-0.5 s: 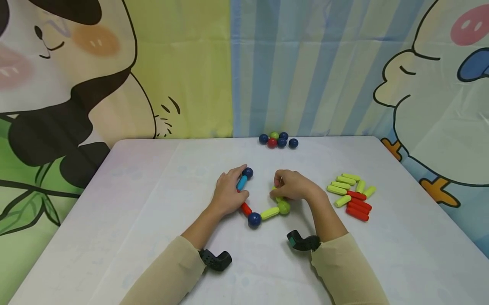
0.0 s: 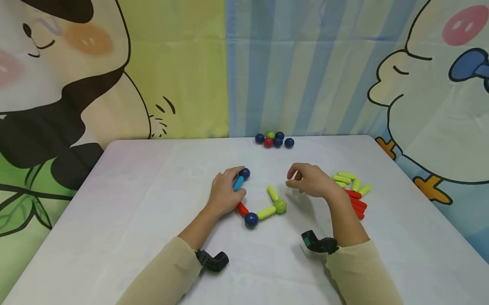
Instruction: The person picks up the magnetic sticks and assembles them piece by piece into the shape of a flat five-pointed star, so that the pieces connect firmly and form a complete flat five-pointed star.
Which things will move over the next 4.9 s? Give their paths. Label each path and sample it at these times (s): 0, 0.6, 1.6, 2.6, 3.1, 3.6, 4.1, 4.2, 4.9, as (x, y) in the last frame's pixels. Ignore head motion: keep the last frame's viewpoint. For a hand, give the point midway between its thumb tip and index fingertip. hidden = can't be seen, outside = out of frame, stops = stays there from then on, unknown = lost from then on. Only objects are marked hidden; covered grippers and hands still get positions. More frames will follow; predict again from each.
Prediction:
lime green magnetic stick: (337, 201) (336, 201) (327, 184) (283, 172) (264, 172) (258, 174) (255, 176) stops
right hand: (287, 184) (331, 202) (320, 189) (279, 172) (261, 173) (255, 174) (255, 175) (255, 175) (273, 163)

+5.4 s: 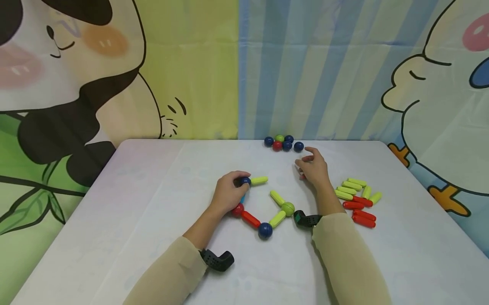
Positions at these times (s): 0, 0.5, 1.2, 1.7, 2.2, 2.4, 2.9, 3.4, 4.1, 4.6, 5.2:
dark blue magnetic ball: (299, 147) (299, 147) (295, 151) (302, 151) (286, 162) (282, 166) (273, 177) (272, 178) (272, 177) (273, 180) (273, 181)
right hand: (301, 154) (299, 149) (296, 152) (300, 150) (285, 162) (281, 167) (272, 178) (274, 182) (275, 181) (273, 184) (271, 185)

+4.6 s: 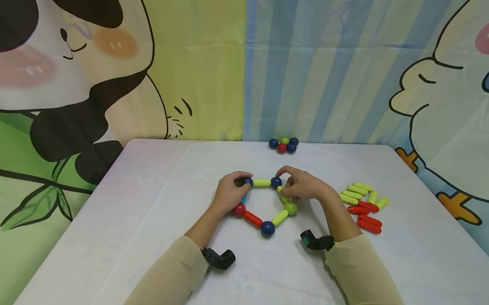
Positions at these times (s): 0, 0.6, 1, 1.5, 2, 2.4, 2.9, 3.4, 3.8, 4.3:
lime green magnetic stick: (348, 200) (348, 200) (348, 200) (348, 199) (347, 199) (345, 199) (343, 195) (318, 181) (300, 185) (296, 185)
right hand: (277, 186) (275, 188) (279, 186) (304, 184) (343, 201) (342, 201) (337, 196) (313, 182) (295, 185) (293, 186)

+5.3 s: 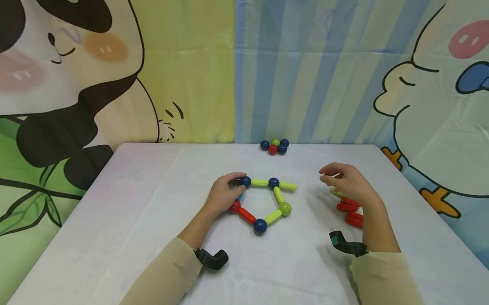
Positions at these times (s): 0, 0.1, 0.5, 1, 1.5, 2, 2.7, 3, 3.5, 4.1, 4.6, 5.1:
lime green magnetic stick: (338, 193) (338, 193) (338, 193) (336, 192) (326, 184) (316, 183) (301, 197) (298, 200) (296, 201) (294, 199) (294, 199) hidden
right hand: (318, 177) (323, 177) (339, 188) (334, 196) (323, 187) (314, 183) (299, 197) (296, 199) (298, 197) (297, 183) (286, 151) (271, 149)

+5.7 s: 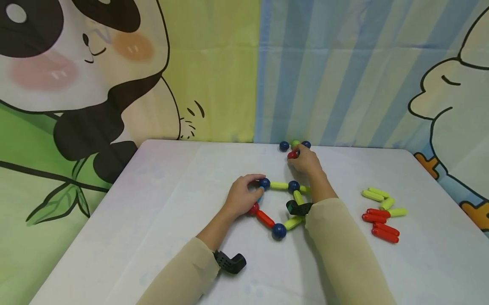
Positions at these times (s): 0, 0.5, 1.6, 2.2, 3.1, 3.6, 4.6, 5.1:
lime green magnetic stick: (280, 186) (279, 185) (279, 185) hidden hidden (276, 188) (271, 198) (271, 198)
dark blue magnetic ball: (294, 186) (294, 186) (294, 187) hidden hidden (291, 187) (278, 188) (278, 189)
lime green magnetic stick: (305, 189) (309, 190) (309, 190) hidden hidden (307, 189) (288, 181) (288, 180)
lime green magnetic stick: hidden (315, 205) (317, 204) hidden hidden (315, 200) (302, 186) (302, 186)
red magnetic ball: (293, 155) (294, 151) (325, 170) (328, 192) (324, 196) (321, 190) (297, 173) (297, 174)
right hand: (290, 156) (290, 151) (322, 169) (325, 190) (321, 192) (322, 188) (304, 194) (322, 186)

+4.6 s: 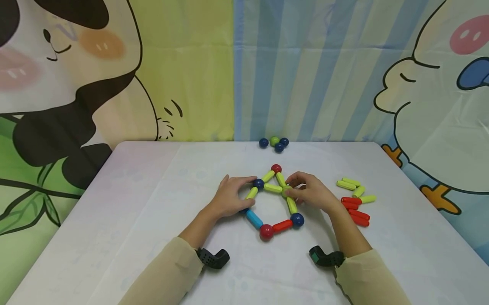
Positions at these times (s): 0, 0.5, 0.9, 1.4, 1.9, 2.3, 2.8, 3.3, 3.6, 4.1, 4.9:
lime green magnetic stick: (252, 194) (252, 194) (253, 193) (253, 193) (253, 194) (253, 193) (253, 193) (252, 193) (250, 194) (247, 204) (247, 205)
lime green magnetic stick: (268, 176) (268, 176) (268, 176) (268, 176) (268, 177) (268, 177) (268, 176) (267, 177) (265, 177) (257, 180) (257, 179)
lime green magnetic stick: (281, 180) (282, 180) (282, 179) (281, 180) (281, 180) (282, 180) (282, 180) (281, 180) (278, 180) (271, 180) (270, 179)
red magnetic ball: (276, 169) (276, 169) (276, 168) (276, 169) (276, 169) (276, 169) (275, 169) (275, 169) (272, 170) (262, 170) (261, 170)
red magnetic stick: (351, 201) (351, 201) (351, 201) (351, 201) (348, 198) (339, 184) (336, 186) (309, 193) (298, 194) (293, 191) (294, 190)
right hand: (284, 188) (299, 179) (328, 179) (347, 195) (343, 198) (334, 186) (330, 183) (302, 191) (293, 195) (288, 192) (292, 191)

